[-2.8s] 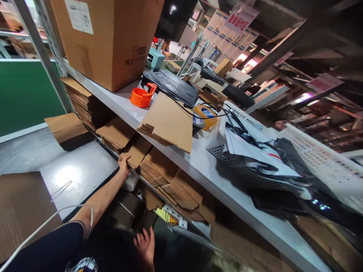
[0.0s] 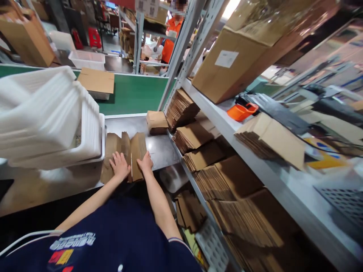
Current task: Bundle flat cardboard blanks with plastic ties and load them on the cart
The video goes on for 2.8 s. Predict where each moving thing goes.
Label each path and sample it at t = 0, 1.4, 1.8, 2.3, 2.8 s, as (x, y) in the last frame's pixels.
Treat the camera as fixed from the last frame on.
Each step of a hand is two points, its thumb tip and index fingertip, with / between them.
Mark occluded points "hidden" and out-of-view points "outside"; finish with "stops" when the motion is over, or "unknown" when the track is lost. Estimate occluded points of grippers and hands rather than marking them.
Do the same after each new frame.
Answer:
small stack of cardboard blanks: (135, 155) (150, 155) (153, 156) (152, 157) (155, 158)
left hand: (128, 166)/(121, 154) (148, 163)/(154, 147) (149, 161)/(155, 149) unknown

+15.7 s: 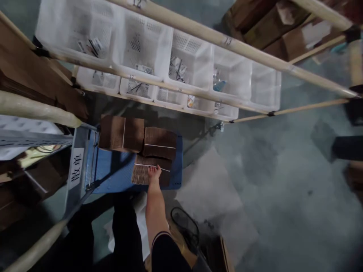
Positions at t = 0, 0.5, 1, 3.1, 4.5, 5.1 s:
thick bundle of cardboard blanks: (151, 171) (131, 217) hidden hidden hidden hidden
white plastic tie: (152, 166) (124, 244) hidden hidden hidden hidden

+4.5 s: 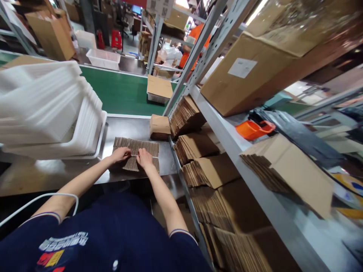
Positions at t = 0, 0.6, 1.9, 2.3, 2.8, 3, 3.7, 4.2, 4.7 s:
white plastic tie: (135, 155) (129, 155) (130, 162) (159, 154) (155, 153) stops
left hand: (129, 157)/(129, 157) (130, 159)/(129, 160) (129, 152)/(127, 154) (114, 144)/(113, 145) (129, 153)/(109, 141) (129, 151)/(109, 140) (135, 154)/(117, 142) stops
right hand: (136, 156)/(137, 154) (132, 158)/(132, 161) (135, 162)/(135, 165) (160, 152)/(159, 151) (148, 158)/(159, 147) (162, 155)/(177, 153) (139, 158)/(156, 152) (141, 160)/(158, 152) (136, 157)/(153, 149)

